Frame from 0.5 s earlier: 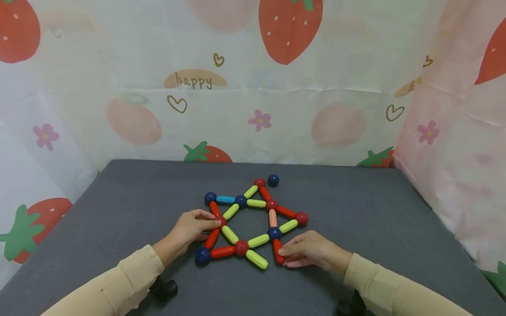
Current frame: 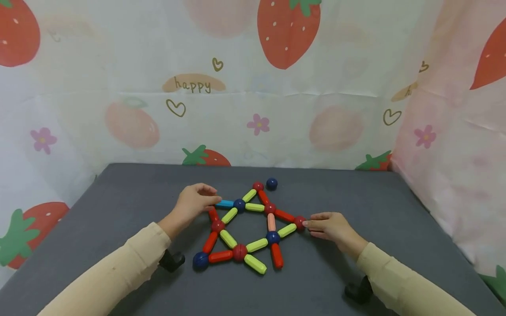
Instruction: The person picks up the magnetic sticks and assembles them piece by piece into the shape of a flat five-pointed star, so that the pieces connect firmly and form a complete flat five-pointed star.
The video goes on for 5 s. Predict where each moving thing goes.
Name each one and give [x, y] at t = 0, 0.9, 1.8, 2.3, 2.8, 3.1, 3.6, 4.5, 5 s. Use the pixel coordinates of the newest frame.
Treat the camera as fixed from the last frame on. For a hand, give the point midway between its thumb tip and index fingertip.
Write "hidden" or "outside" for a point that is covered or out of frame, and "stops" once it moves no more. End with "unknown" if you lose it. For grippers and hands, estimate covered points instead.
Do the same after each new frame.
dark blue magnetic ball: [272, 183] [272, 183] [271, 174] [260, 181] [248, 205] [242, 213] [240, 220] [261, 264] [278, 275]
star-shaped assembly of magnetic sticks and balls: [247, 226] [247, 226] [247, 226] [247, 226] [247, 226] [247, 226] [252, 223] [263, 219] [262, 220]
left hand: [220, 193] [264, 171] [268, 172] [256, 179] [244, 200] [239, 206] [238, 214] [256, 255] [272, 267]
right hand: [299, 217] [293, 217] [284, 215] [285, 221] [284, 216] [276, 211] [280, 210] [287, 235] [277, 246]

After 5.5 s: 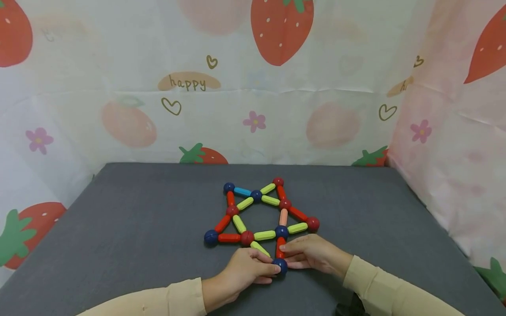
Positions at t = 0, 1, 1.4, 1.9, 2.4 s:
left hand: [273, 258] [259, 244] [258, 245] [223, 214] unknown

